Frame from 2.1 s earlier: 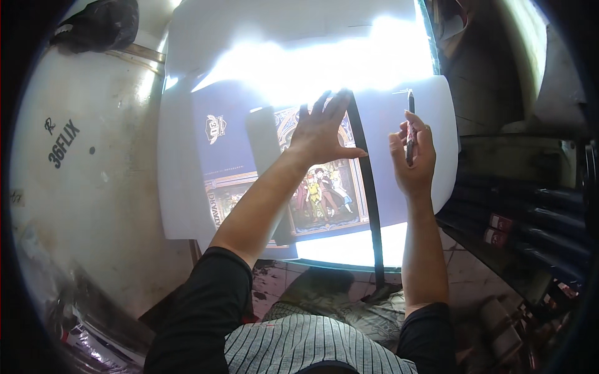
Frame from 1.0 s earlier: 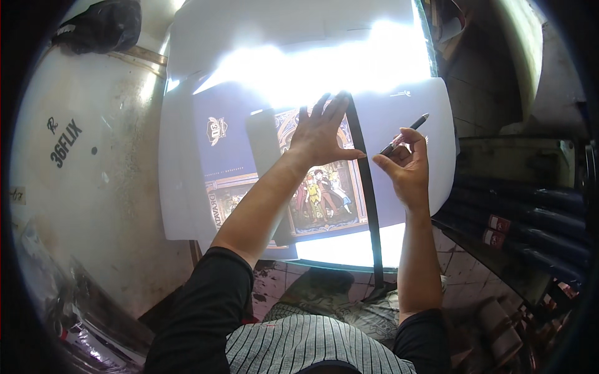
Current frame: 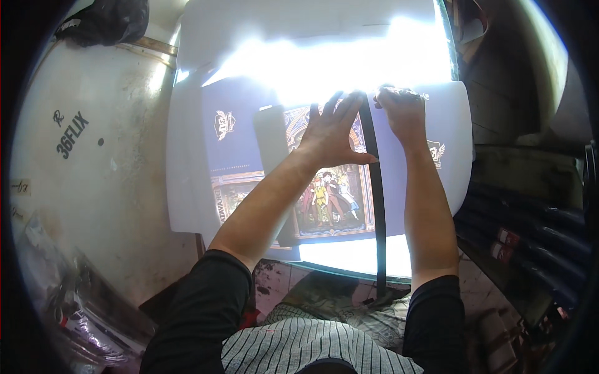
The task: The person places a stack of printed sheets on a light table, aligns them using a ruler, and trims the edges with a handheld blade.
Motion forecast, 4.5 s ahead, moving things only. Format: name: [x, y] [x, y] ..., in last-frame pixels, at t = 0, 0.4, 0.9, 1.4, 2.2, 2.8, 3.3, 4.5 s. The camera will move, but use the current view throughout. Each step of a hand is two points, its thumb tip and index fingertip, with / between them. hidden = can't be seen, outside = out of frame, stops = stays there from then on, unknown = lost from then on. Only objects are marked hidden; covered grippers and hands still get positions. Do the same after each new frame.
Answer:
long black ruler: [377, 190] [379, 194] [377, 199] [373, 196] [368, 185] [368, 187] [369, 201] [370, 200]
pen-shaped craft knife: [397, 95] [400, 109] [407, 257] [379, 290] stops
left hand: [372, 160]/[355, 95] [373, 160]/[359, 95] [371, 155]/[357, 92] [368, 152]/[361, 90] [367, 144]/[355, 98] [365, 143]/[354, 98] [360, 164]/[367, 99] [359, 170]/[351, 94]
right hand: [381, 97]/[378, 93] [382, 111]/[382, 112] [392, 250]/[395, 247] [372, 286]/[382, 275] [368, 287]/[373, 279] [366, 287]/[373, 278] [368, 288]/[379, 273] [371, 287]/[381, 271]

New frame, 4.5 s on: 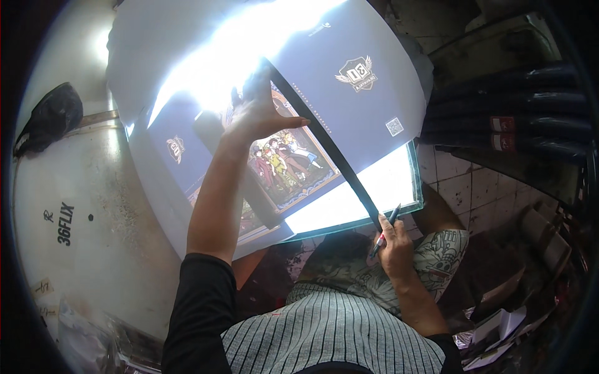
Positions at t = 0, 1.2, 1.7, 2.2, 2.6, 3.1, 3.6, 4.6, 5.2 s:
long black ruler: [330, 147] [329, 136] [330, 136] [318, 128] [319, 131] [324, 133] [325, 133] hidden [329, 140]
pen-shaped craft knife: [386, 232] [305, 39] [317, 58] [365, 179] [359, 182] [360, 183] [360, 184] [379, 95] [327, 76]
right hand: [381, 232]/[381, 211] [286, 50]/[280, 49] [299, 45]/[292, 42] [349, 183]/[354, 162] [350, 182]/[347, 167] [356, 186]/[347, 172] [356, 187]/[346, 173] [357, 83]/[359, 72] [305, 78]/[306, 72]

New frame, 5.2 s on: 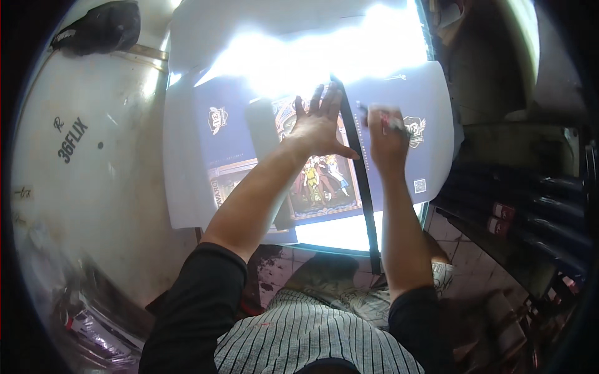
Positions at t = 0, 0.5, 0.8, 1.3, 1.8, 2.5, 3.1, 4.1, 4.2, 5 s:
long black ruler: [361, 173] [362, 174] [366, 179] [359, 175] [357, 173] [355, 170] [357, 163] [414, 107] [419, 98] [410, 82]
pen-shaped craft knife: [386, 121] [370, 80] [381, 111] [393, 264] [369, 263] [368, 258] [374, 254] [426, 219] [429, 216] [433, 205]
blue printed cover sheet: [355, 152] [355, 152] [355, 152] [355, 152] [355, 152] [355, 152] [355, 152] [372, 148] [370, 148] [320, 45]
left hand: [352, 159]/[334, 89] [353, 159]/[337, 89] [358, 158]/[341, 90] [349, 150]/[334, 82] [350, 143]/[330, 80] [349, 148]/[334, 84] [350, 143]/[330, 82] [325, 128]/[298, 95] [325, 126]/[298, 95] outside
right hand: [367, 114]/[370, 109] [353, 81]/[351, 80] [365, 111]/[368, 110] [376, 261]/[389, 253] [362, 265]/[368, 249] [363, 260]/[367, 244] [370, 255]/[375, 241] [415, 217]/[427, 205] [418, 213]/[429, 200] [422, 207]/[432, 190]

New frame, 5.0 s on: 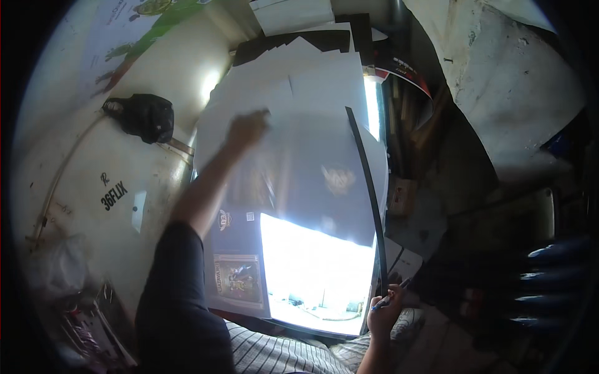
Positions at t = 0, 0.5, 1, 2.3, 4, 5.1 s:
long black ruler: [373, 199] [367, 213] [374, 219] [354, 250] [343, 263] [345, 257]
pen-shaped craft knife: [387, 297] [385, 317] hidden [357, 327] [349, 341] [350, 342]
blue printed cover sheet: [304, 173] [291, 149] [280, 128] stops
blue printed cover sheet: [236, 251] [236, 251] [237, 249] [302, 255] [307, 255] [307, 255]
right hand: [378, 299]/[386, 286] [376, 314]/[384, 303] [376, 322]/[386, 315] [347, 323]/[357, 315] [341, 337]/[348, 330] [346, 336]/[348, 332]

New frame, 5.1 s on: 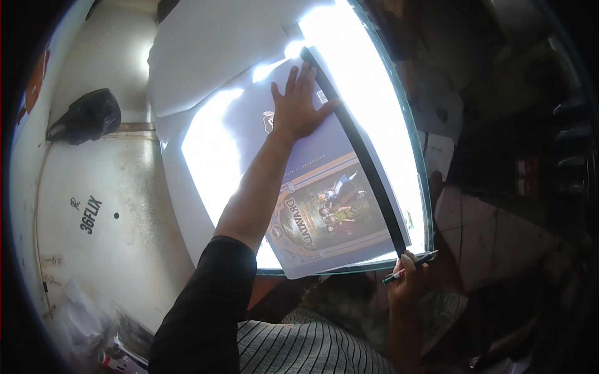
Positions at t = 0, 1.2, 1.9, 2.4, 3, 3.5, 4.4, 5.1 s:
long black ruler: [360, 151] [363, 147] [362, 146] [364, 145] [365, 153] [362, 157] [358, 156] [363, 140]
pen-shaped craft knife: [410, 266] [410, 267] [410, 267] [410, 267] [411, 268] [410, 263] [409, 259] [354, 49]
right hand: [401, 259]/[403, 254] [400, 259]/[404, 254] [399, 260]/[404, 255] [400, 260]/[403, 255] [402, 260]/[404, 256] [395, 258]/[407, 251] [393, 256]/[405, 248] [336, 44]/[339, 42]

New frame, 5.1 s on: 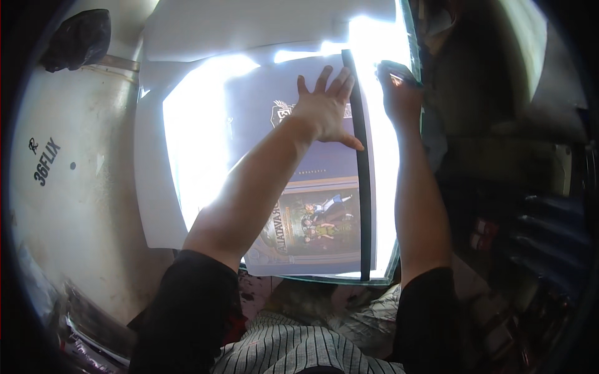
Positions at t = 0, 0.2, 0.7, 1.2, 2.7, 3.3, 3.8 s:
long black ruler: [362, 164] [363, 162] [367, 172] [361, 169] [318, 184] stops
pen-shaped craft knife: [395, 79] [382, 66] [401, 211] [388, 264] [372, 268] [367, 272] [367, 272]
left hand: [356, 149]/[348, 73] [357, 150]/[350, 75] [358, 147]/[352, 74] [347, 169]/[316, 130] [285, 143]/[266, 112] stops
right hand: [382, 66]/[384, 64] [367, 54]/[371, 51] [383, 205]/[388, 197] [354, 256]/[398, 245] [360, 264]/[369, 253] [364, 273]/[364, 259] [362, 272]/[364, 260]

